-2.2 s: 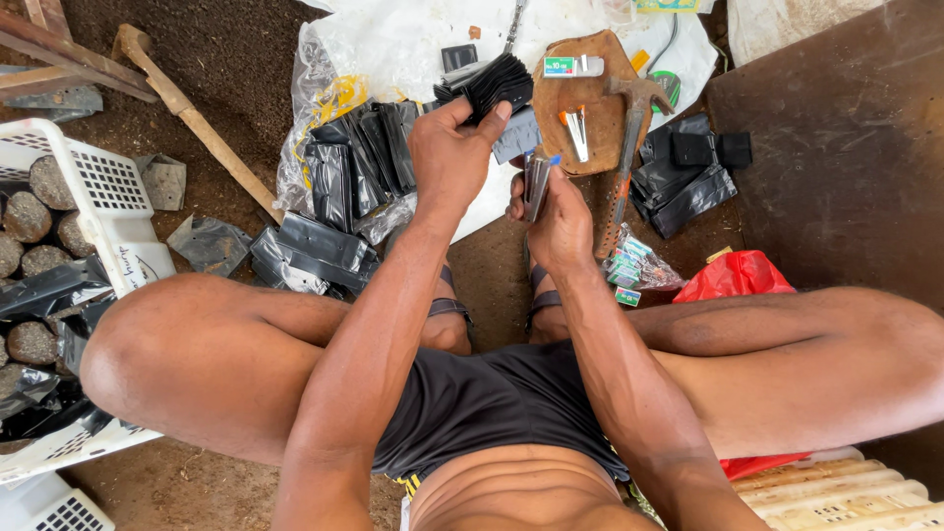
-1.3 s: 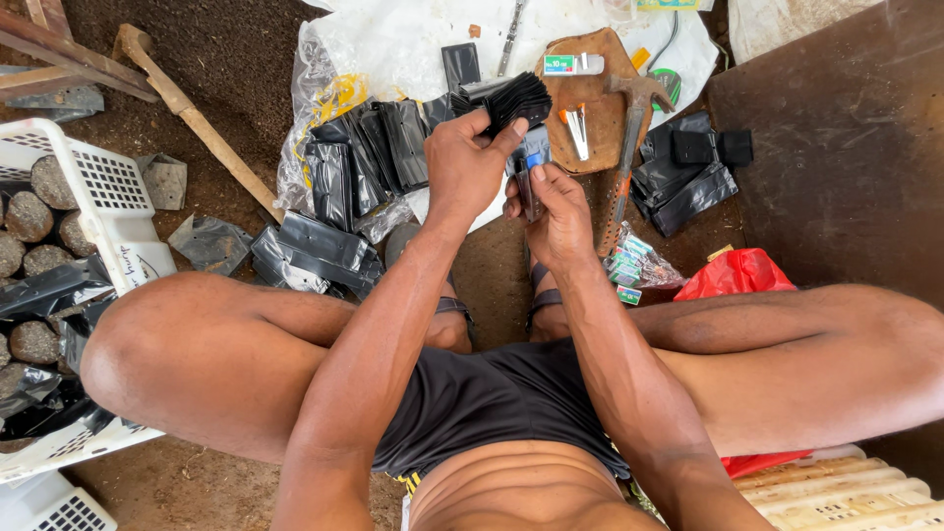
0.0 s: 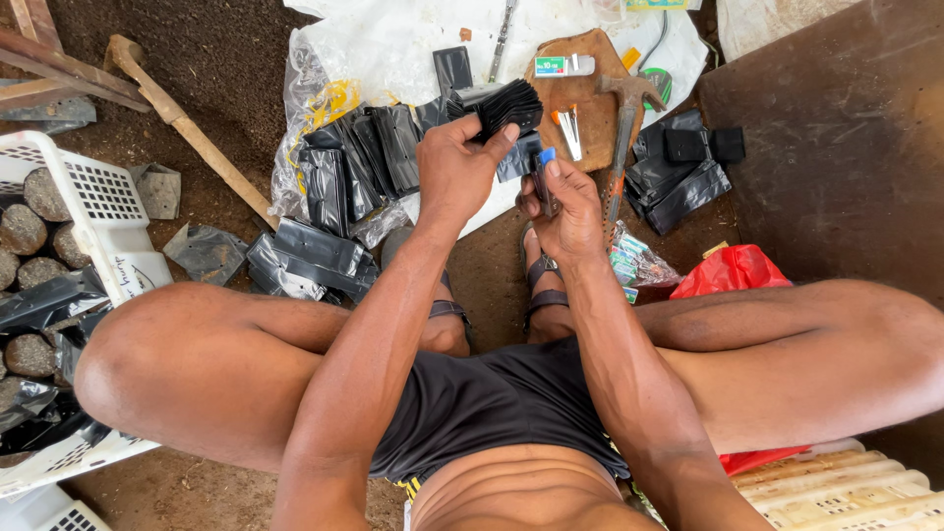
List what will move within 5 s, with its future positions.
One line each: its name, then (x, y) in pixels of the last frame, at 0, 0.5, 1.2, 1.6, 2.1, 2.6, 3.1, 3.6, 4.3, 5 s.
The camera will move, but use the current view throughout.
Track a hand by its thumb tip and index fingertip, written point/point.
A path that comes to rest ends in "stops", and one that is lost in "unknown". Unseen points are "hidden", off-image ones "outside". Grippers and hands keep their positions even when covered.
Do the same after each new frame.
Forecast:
stack of folded black plastic bags: (504, 111) (511, 111) (516, 130) (509, 129) (510, 135) (514, 133) (502, 111) (490, 102) (509, 117) (507, 116)
small blue and metal stapler: (544, 178) (539, 175) (576, 161) (578, 164) (577, 167) (577, 167) (575, 173) (520, 189) (523, 189) (531, 187)
left hand: (514, 130)/(506, 137) (519, 131)/(510, 134) (523, 161)/(517, 149) (510, 130)/(509, 141) (520, 140)/(508, 156) (522, 142)/(510, 147) (508, 129)/(498, 136) (500, 121)/(488, 133) (519, 133)/(504, 153) (516, 132)/(501, 148)
right hand: (557, 164)/(538, 177) (543, 161)/(532, 166) (544, 159)/(535, 150) (530, 166)/(544, 159) (544, 162)/(548, 169) (538, 162)/(544, 170) (532, 176)/(539, 170) (536, 166)/(511, 174) (531, 166)/(513, 173) (547, 163)/(524, 175)

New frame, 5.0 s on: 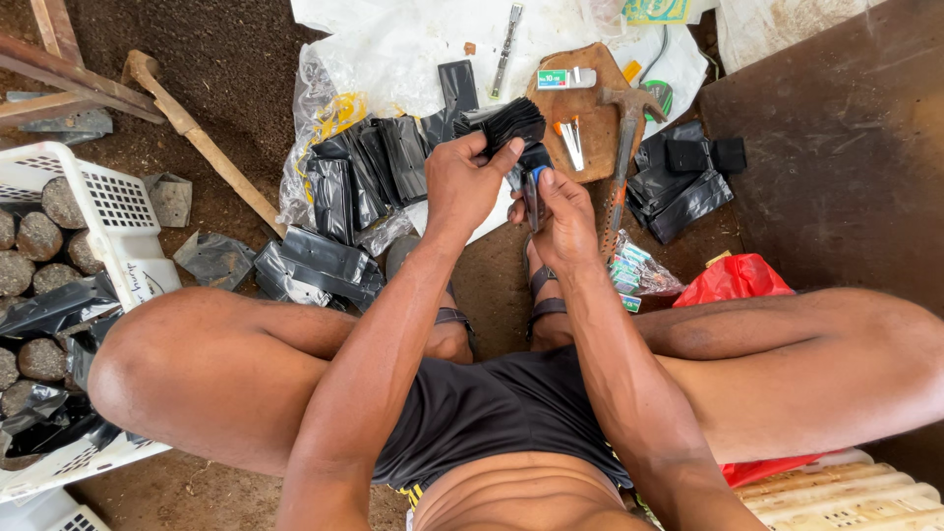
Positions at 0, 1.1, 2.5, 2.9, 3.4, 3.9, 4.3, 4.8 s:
stack of folded black plastic bags: (510, 127) (514, 131) (523, 144) (513, 144) (515, 146) (513, 141) (511, 129) (501, 113)
small blue and metal stapler: (534, 196) (530, 199) (588, 175) (588, 177) (593, 173) (588, 174) (582, 181) (549, 193)
left hand: (519, 143)/(504, 159) (521, 147)/(510, 161) (523, 177)/(523, 169) (515, 145)/(516, 159) (522, 152)/(515, 165) (520, 150)/(510, 163) (516, 146)/(511, 151) (506, 134)/(496, 137)
right hand: (549, 172)/(527, 184) (543, 179)/(524, 182) (552, 171)/(545, 160) (540, 174)/(554, 170) (548, 168)/(559, 172) (553, 163)/(555, 175) (536, 178)/(547, 173) (572, 177)/(546, 175)

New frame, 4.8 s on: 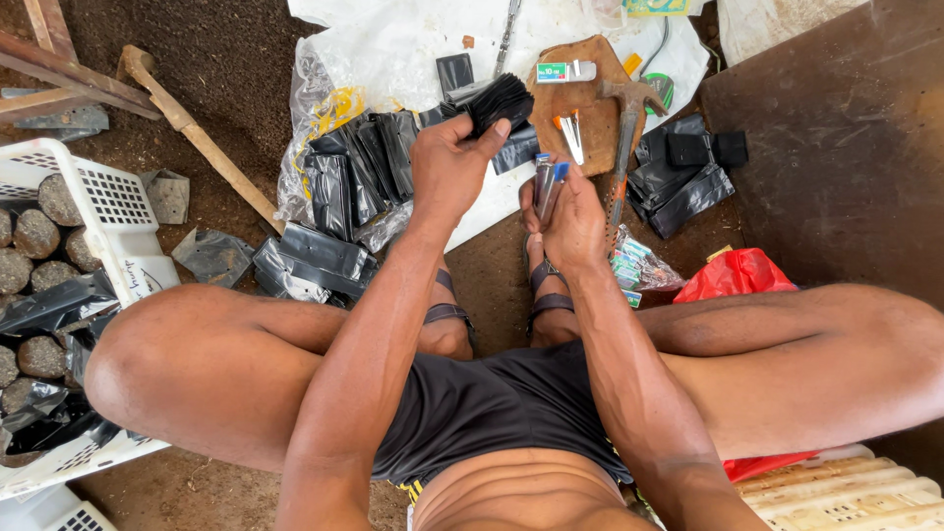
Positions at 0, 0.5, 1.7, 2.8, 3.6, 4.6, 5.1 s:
stack of folded black plastic bags: (499, 106) (501, 111) (509, 118) (518, 133) (515, 144) (511, 144) (509, 131)
small blue and metal stapler: (547, 187) (526, 196) (548, 185) (578, 167) (589, 165) (573, 162) (571, 172)
left hand: (504, 127)/(494, 130) (508, 131)/(500, 141) (515, 138)/(506, 143) (520, 163)/(522, 152) (521, 146)/(507, 171) (518, 149)/(507, 166) (513, 139)/(499, 160)
right hand: (571, 170)/(545, 169) (537, 180)/(521, 180) (555, 168)/(540, 167) (545, 173)/(539, 151) (562, 152)/(559, 163) (547, 157)/(565, 176) (523, 172)/(537, 173)

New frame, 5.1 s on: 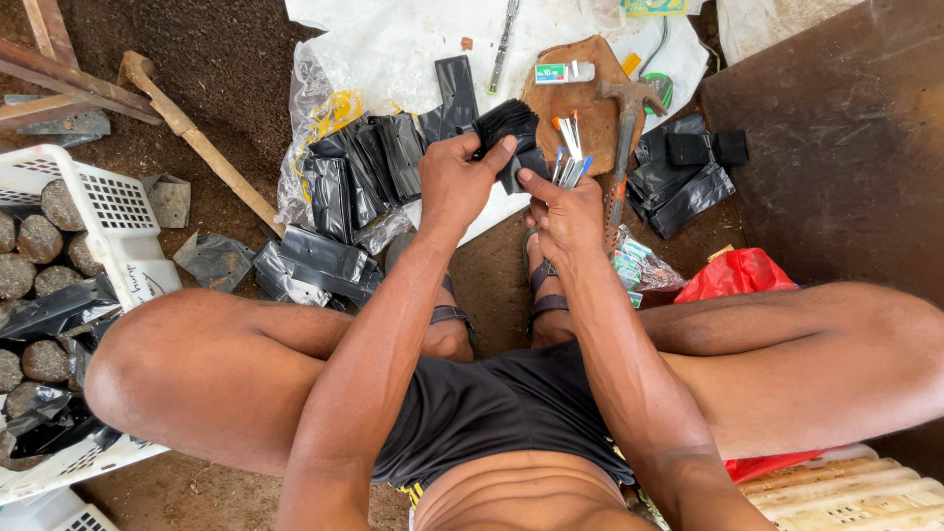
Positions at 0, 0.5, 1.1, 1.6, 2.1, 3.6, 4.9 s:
stack of folded black plastic bags: (507, 133) (492, 114) (493, 121) (501, 124) (508, 129) (510, 140) (490, 107)
small blue and metal stapler: (569, 173) (541, 192) (511, 204) (513, 195) (515, 194) (575, 173) (546, 190)
left hand: (511, 141)/(497, 162) (500, 131)/(484, 148) (501, 137)/(484, 164) (509, 141)/(491, 170) (514, 144)/(496, 174) (517, 141)/(511, 157) (498, 125)/(482, 147)
right hand: (522, 174)/(536, 174) (563, 176)/(535, 175) (519, 187)/(506, 190) (522, 181)/(507, 184) (516, 178)/(508, 181) (538, 172)/(534, 162) (569, 172)/(537, 162)

